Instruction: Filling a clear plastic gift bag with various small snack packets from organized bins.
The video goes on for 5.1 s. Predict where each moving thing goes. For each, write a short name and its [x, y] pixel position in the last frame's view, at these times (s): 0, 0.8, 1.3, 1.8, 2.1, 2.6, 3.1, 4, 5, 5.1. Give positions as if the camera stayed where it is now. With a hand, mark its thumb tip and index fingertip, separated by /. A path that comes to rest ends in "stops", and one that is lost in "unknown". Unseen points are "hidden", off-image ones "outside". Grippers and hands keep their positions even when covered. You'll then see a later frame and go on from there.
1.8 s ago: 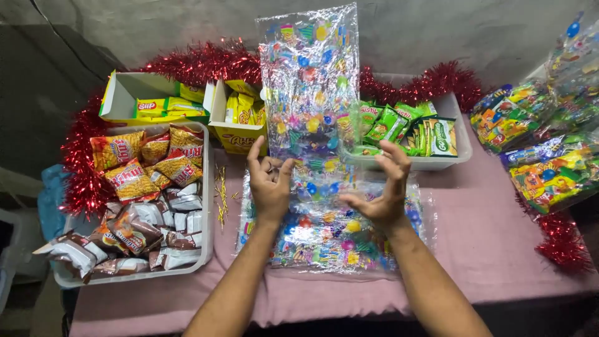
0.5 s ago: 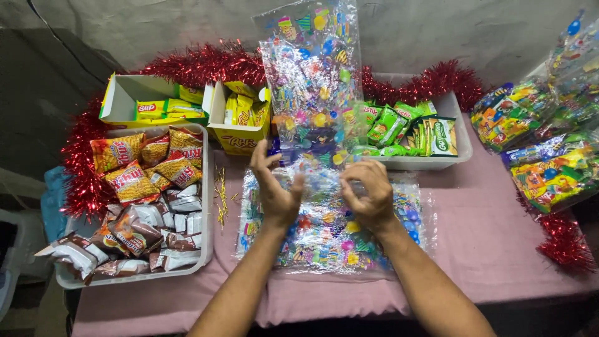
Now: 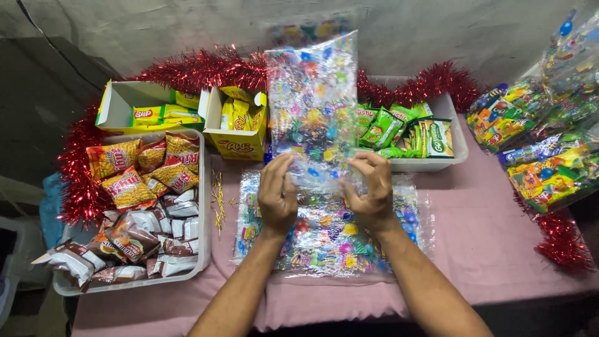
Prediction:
clear plastic gift bag with colorful balloon print: [313, 109] [324, 115] [316, 113] [311, 111] [314, 108] [320, 97] [322, 96] [310, 100] [334, 119] [339, 112]
left hand: [286, 177]/[294, 159] [307, 177]/[306, 173] [296, 172]/[301, 178] [297, 172]/[298, 177] [296, 172]/[297, 177] [319, 190]/[312, 168] [288, 180]/[286, 161] [300, 180]/[285, 165] [286, 170]/[300, 178] [281, 167]/[295, 177]
right hand: [338, 178]/[348, 161] [349, 175]/[350, 175] [336, 185]/[339, 196] [334, 186]/[344, 178] [339, 180]/[339, 186] [352, 181]/[358, 172] [347, 196]/[346, 190] [358, 172]/[356, 171] [345, 182]/[348, 190] [336, 188]/[343, 197]

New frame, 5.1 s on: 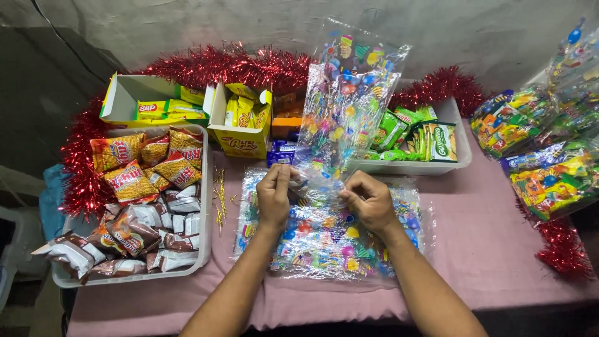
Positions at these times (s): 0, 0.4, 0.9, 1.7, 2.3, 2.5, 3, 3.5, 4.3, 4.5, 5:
clear plastic gift bag with colorful balloon print: [344, 112] [334, 121] [339, 108] [348, 104] [319, 121] [318, 125] [316, 118] [313, 114] [326, 114] [329, 119] [332, 126]
left hand: [285, 165]/[298, 176] [300, 173]/[298, 197] [316, 181]/[295, 181] [317, 202]/[302, 187] [316, 203]/[306, 182] [322, 207]/[312, 184] [315, 196]/[299, 183] [317, 194]/[309, 181] [311, 187]/[310, 186] [306, 180]/[314, 188] [299, 186]/[304, 184]
right hand: [339, 188]/[345, 197] [358, 178]/[357, 197] [340, 192]/[356, 186] [365, 180]/[359, 178] [369, 174]/[364, 179] [376, 171]/[369, 177] [352, 191]/[359, 178] [354, 181]/[358, 172] [370, 172]/[364, 170] [368, 176]/[359, 175] [365, 179]/[360, 175]

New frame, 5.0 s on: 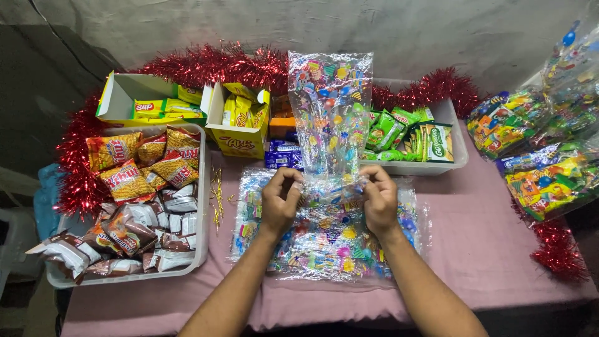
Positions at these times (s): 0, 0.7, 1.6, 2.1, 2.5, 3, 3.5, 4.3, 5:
clear plastic gift bag with colorful balloon print: [330, 125] [324, 120] [317, 138] [323, 135] [317, 123] [312, 123] [321, 121] [325, 121] [343, 122]
left hand: [297, 186]/[302, 183] [294, 187]/[299, 187] [291, 179]/[293, 185] [293, 176]/[298, 177] [319, 201]/[304, 158] [316, 200]/[303, 162] [313, 189]/[305, 181] [289, 180]/[292, 184] [293, 177]/[290, 174]
right hand: [363, 179]/[358, 174] [372, 185]/[362, 181] [372, 177]/[372, 191] [363, 179]/[355, 179] [334, 199]/[352, 163] [338, 186]/[349, 161] [356, 180]/[366, 175] [371, 179]/[367, 173] [348, 182]/[361, 176]

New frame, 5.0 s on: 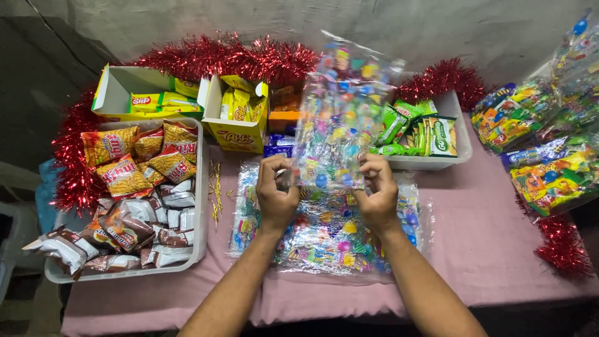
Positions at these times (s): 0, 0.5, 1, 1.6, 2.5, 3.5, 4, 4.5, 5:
clear plastic gift bag with colorful balloon print: [343, 116] [378, 118] [384, 122] [374, 119] [370, 124] stops
left hand: [292, 172]/[289, 170] [340, 200]/[333, 191] [336, 197]/[323, 187] [331, 195]/[330, 194] [325, 194]/[318, 195] [337, 197]/[329, 197] [336, 197]/[328, 197] [337, 197]/[327, 194] [336, 194]/[328, 192]
right hand: [348, 178]/[361, 172] [342, 186]/[359, 171] [338, 184]/[348, 179] [344, 177]/[351, 174] [345, 188]/[349, 179] [359, 173]/[354, 184] stops

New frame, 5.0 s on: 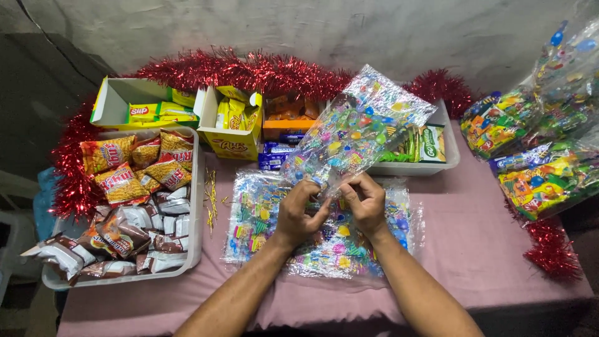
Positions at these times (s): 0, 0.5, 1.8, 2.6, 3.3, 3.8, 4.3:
clear plastic gift bag with colorful balloon print: [356, 133] [354, 134] [350, 133] [370, 127] [331, 120] [328, 124] [324, 123]
left hand: [328, 201]/[321, 198] [328, 198]/[322, 190] [337, 206]/[339, 181] [312, 184]/[297, 177] [298, 183]/[296, 188] [295, 174]/[279, 177] [294, 178]/[288, 180]
right hand: [343, 183]/[345, 189] [344, 182]/[345, 190] [333, 190]/[348, 184] [365, 179]/[373, 186] [367, 170]/[366, 173] [360, 171]/[364, 165] [367, 173]/[364, 163]

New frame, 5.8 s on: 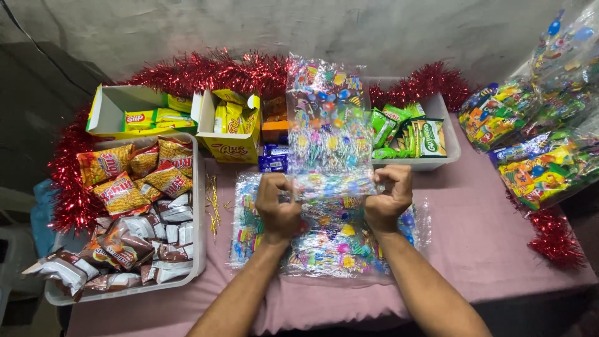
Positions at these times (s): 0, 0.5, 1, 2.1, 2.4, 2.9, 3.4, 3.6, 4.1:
clear plastic gift bag with colorful balloon print: [328, 129] [319, 123] [321, 126] [323, 125] [324, 123] [320, 119] [324, 121] [322, 117] [320, 122]
left hand: [287, 182]/[290, 191] [298, 182]/[288, 182] [283, 186]/[285, 192] [286, 184]/[288, 186] [292, 183]/[293, 179] [290, 182]/[288, 185] [286, 176]/[290, 170] [284, 179]/[284, 170] [283, 176]/[282, 171]
right hand: [374, 172]/[379, 175] [357, 177]/[361, 176] [363, 175]/[368, 180] [348, 176]/[359, 174] [352, 170]/[354, 169] [348, 171]/[360, 167] [359, 171]/[355, 171] [357, 168]/[361, 166] [356, 171]/[356, 166]

